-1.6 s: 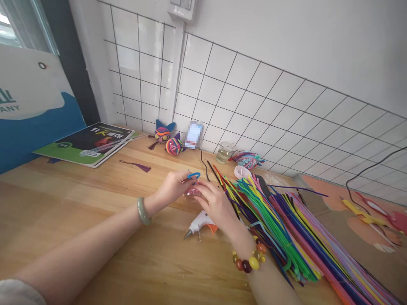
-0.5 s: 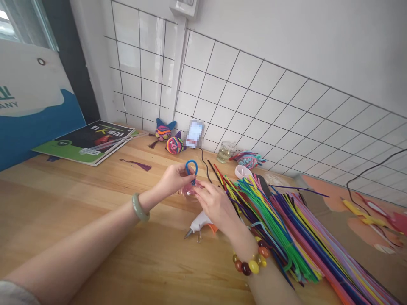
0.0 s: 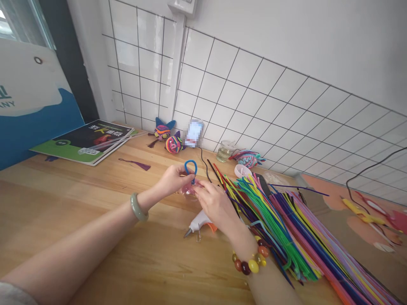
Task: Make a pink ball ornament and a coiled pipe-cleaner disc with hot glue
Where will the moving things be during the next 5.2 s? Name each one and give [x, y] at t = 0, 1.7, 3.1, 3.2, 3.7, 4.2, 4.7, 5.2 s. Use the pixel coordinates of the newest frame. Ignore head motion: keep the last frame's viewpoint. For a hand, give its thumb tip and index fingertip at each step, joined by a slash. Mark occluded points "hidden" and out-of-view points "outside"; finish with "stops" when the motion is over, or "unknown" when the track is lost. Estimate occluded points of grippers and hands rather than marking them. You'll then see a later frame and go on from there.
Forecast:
left hand: [195, 177]/[196, 178] [197, 167]/[199, 174] [196, 173]/[197, 175] [196, 172]/[196, 175] [194, 167]/[197, 155] [196, 172]/[200, 171] [193, 189]/[202, 182] [194, 193]/[198, 186]

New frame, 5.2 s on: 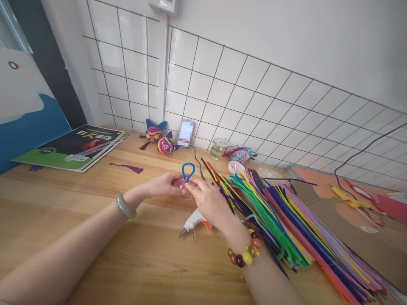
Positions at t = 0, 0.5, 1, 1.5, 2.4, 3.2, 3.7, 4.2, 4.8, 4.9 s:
left hand: [187, 193]/[191, 185] [188, 194]/[191, 187] [188, 197]/[194, 188] [178, 192]/[191, 181] [142, 146]/[143, 152] [187, 178]/[192, 171] [193, 179]/[190, 183] [190, 173]/[187, 178] [189, 185]/[193, 183] [189, 185]/[193, 182]

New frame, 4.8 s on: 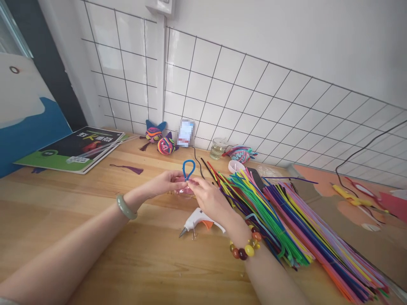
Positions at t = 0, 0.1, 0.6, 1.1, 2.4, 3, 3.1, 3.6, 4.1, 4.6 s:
pink plastic ball ornament with blue pipe-cleaner loop: [183, 186] [183, 187] [185, 187] [184, 188] [188, 189] [186, 187] [186, 187] [191, 183] [191, 180] [193, 176]
left hand: [189, 185]/[192, 183] [189, 184]/[192, 182] [193, 192]/[196, 185] [191, 191]/[195, 182] [196, 198]/[204, 186] [189, 182]/[193, 178] [188, 181]/[192, 179] [191, 180]/[196, 174] [192, 188]/[197, 169] [189, 189]/[195, 164]
right hand: [196, 191]/[186, 184] [197, 190]/[187, 181] [198, 188]/[192, 183] [196, 190]/[189, 189] [210, 174]/[205, 175] [194, 197]/[193, 181] [194, 200]/[192, 183] [193, 194]/[193, 177] [194, 191]/[196, 171] [192, 193]/[200, 165]

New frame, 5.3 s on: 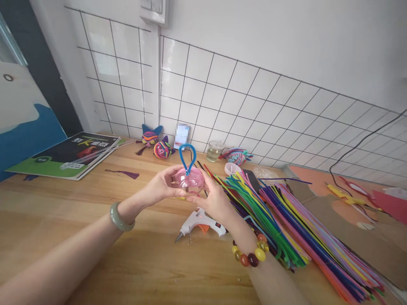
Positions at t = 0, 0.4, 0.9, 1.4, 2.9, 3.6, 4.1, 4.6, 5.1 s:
pink plastic ball ornament with blue pipe-cleaner loop: [190, 180] [190, 181] [194, 180] [193, 177] [186, 181] [191, 179] [207, 168] [231, 161] [186, 183]
left hand: [185, 194]/[189, 168] [186, 196]/[189, 169] [186, 183]/[187, 161] [166, 161]/[168, 168] [167, 161]/[178, 165] [183, 174]/[183, 178] [140, 154]/[136, 159] unknown
right hand: [187, 199]/[194, 169] [190, 198]/[194, 169] [190, 194]/[195, 169] [194, 188]/[195, 170] [195, 184]/[186, 183] [199, 181]/[191, 179] [216, 172]/[209, 172] [229, 166]/[231, 161] [186, 201]/[194, 170]

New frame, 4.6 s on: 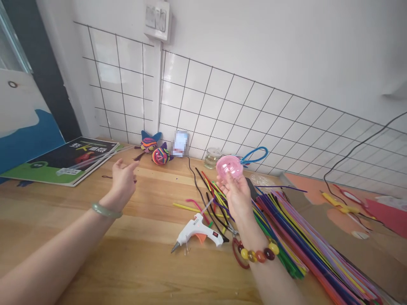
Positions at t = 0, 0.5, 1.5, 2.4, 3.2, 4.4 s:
pink plastic ball ornament with blue pipe-cleaner loop: [229, 169] [184, 191] [163, 177] [168, 185] [144, 172] [143, 181]
white hot glue gun with orange trigger: [195, 228] [195, 228] [195, 228] [196, 207] [187, 183] [184, 184]
right hand: [227, 174]/[229, 169] [184, 210]/[192, 178] [204, 231]/[216, 234] [202, 212]/[208, 215] [193, 187]/[194, 189] [191, 187]/[191, 187]

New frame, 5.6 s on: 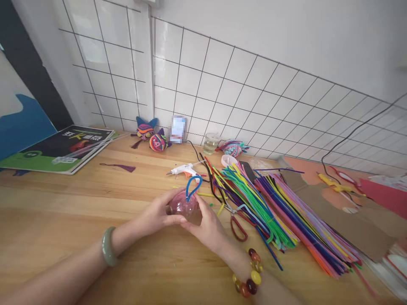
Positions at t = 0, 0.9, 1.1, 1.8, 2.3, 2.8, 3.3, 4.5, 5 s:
pink plastic ball ornament with blue pipe-cleaner loop: [183, 205] [185, 206] [187, 206] [188, 204] [181, 204] [180, 205] [173, 194] [186, 211] [190, 202]
left hand: [184, 218]/[189, 190] [172, 187]/[176, 192] [181, 201]/[182, 199] [153, 170]/[155, 174] [185, 219]/[187, 192] [187, 225]/[186, 195] [178, 209]/[177, 181] [181, 204]/[191, 192] [182, 207]/[186, 184]
right hand: [183, 222]/[193, 192] [184, 223]/[192, 196] [184, 221]/[195, 195] [186, 219]/[198, 194] [181, 222]/[193, 194] [190, 214]/[188, 217] [224, 186]/[227, 184] [189, 223]/[192, 196] [200, 211]/[198, 191]

